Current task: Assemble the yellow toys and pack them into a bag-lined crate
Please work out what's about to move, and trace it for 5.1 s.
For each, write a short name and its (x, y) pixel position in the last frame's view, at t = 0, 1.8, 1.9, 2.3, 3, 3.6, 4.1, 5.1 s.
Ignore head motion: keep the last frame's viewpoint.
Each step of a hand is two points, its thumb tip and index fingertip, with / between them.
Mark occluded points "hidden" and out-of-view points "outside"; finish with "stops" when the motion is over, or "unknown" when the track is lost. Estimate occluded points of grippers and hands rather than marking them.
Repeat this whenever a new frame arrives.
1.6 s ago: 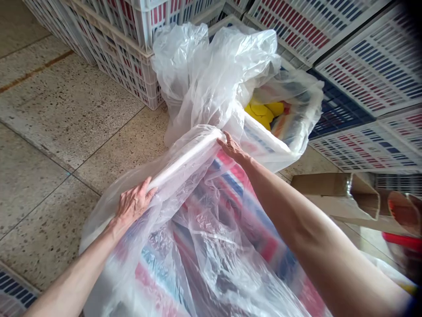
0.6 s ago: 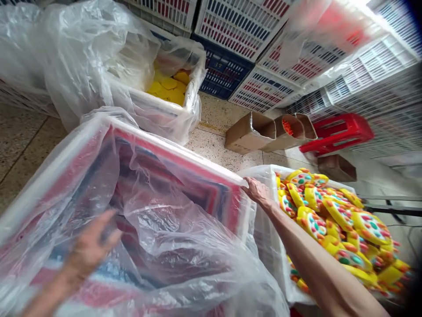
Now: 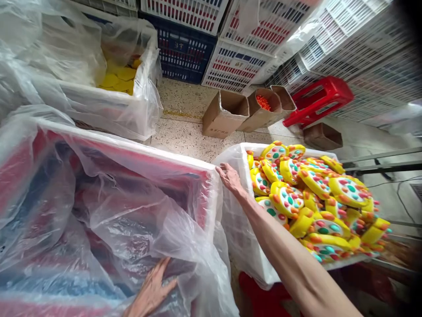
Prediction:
clear plastic liner bag: (115, 225) (109, 230) (108, 214) stops
handful of yellow toys: hidden (302, 258) (302, 258) (302, 258) (309, 257) (302, 316) (125, 249) hidden
handful of yellow toys: hidden (322, 240) (322, 240) (322, 240) (316, 229) (332, 296) (172, 236) hidden
left hand: (176, 279)/(169, 258) (162, 279)/(161, 276) (152, 310)/(151, 301) outside/(251, 315) (343, 276)/(315, 246) outside/(302, 298) (125, 286)/(119, 281) unknown
right hand: (218, 170)/(219, 168) (202, 300)/(192, 286) outside/(229, 307) outside (353, 253)/(354, 240) outside/(358, 303) (206, 262)/(205, 237) (337, 231)/(327, 207)

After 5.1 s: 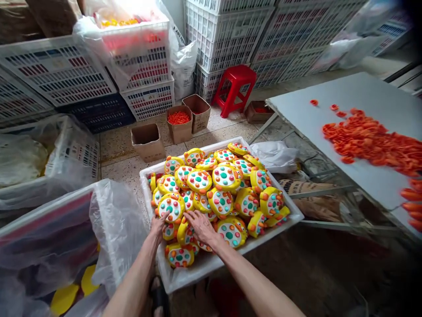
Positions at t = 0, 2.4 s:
right hand: (196, 232)/(185, 215) (198, 240)/(197, 233)

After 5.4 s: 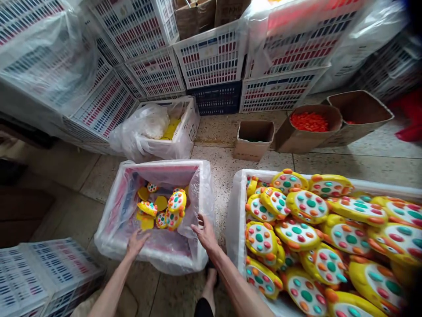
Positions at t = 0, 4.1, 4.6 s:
left hand: (147, 230)/(145, 228) (212, 258)/(205, 252) (180, 235)/(174, 235)

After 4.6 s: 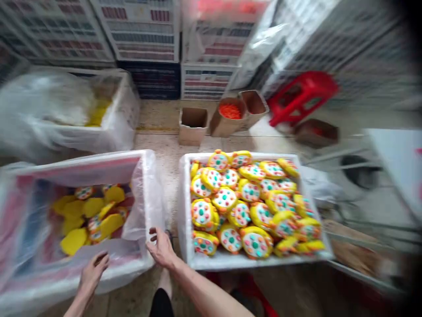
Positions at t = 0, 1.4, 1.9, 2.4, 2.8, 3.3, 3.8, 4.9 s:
handful of yellow toys: hidden (254, 216) (237, 196) (251, 218) (115, 255) hidden hidden hidden
handful of yellow toys: hidden (295, 213) (282, 197) (292, 215) (161, 238) hidden hidden hidden
handful of yellow toys: (204, 214) (204, 214) (204, 214) (204, 214) (204, 214) (204, 214) (203, 212) (123, 204)
left hand: (118, 248)/(112, 251) (249, 214)/(246, 211) (234, 197)/(231, 194) (243, 223)/(234, 220) (111, 259)/(107, 258) (165, 238)/(165, 238) (207, 242)/(207, 227) unknown
right hand: (150, 244)/(151, 231) (311, 218)/(308, 211) (294, 199)/(290, 198) (298, 218)/(297, 214) (172, 230)/(172, 220) (186, 234)/(186, 226) (211, 210)/(213, 204) (147, 220)/(149, 206)

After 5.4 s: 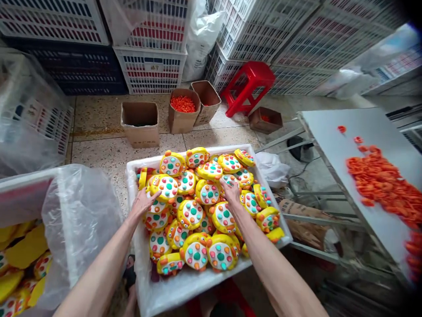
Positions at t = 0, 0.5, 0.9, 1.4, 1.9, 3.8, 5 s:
handful of yellow toys: (163, 188) (172, 194) (171, 197) outside outside hidden hidden
handful of yellow toys: (209, 191) (208, 189) (207, 187) (146, 242) outside hidden hidden
handful of yellow toys: hidden hidden hidden hidden (211, 233) (253, 209) outside
handful of yellow toys: (222, 253) (222, 253) (222, 253) (222, 253) (222, 253) (214, 257) (7, 314)
left hand: (159, 194)/(150, 189) (174, 199)/(164, 189) (171, 204)/(162, 196) outside outside (240, 212)/(230, 203) outside

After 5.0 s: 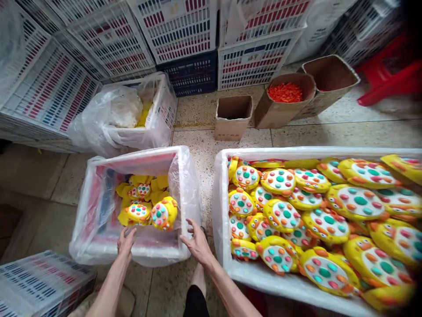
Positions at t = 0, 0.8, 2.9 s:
left hand: (135, 222)/(134, 224) (401, 287)/(370, 257) unknown
right hand: (183, 238)/(187, 220) outside (152, 229)/(161, 215)

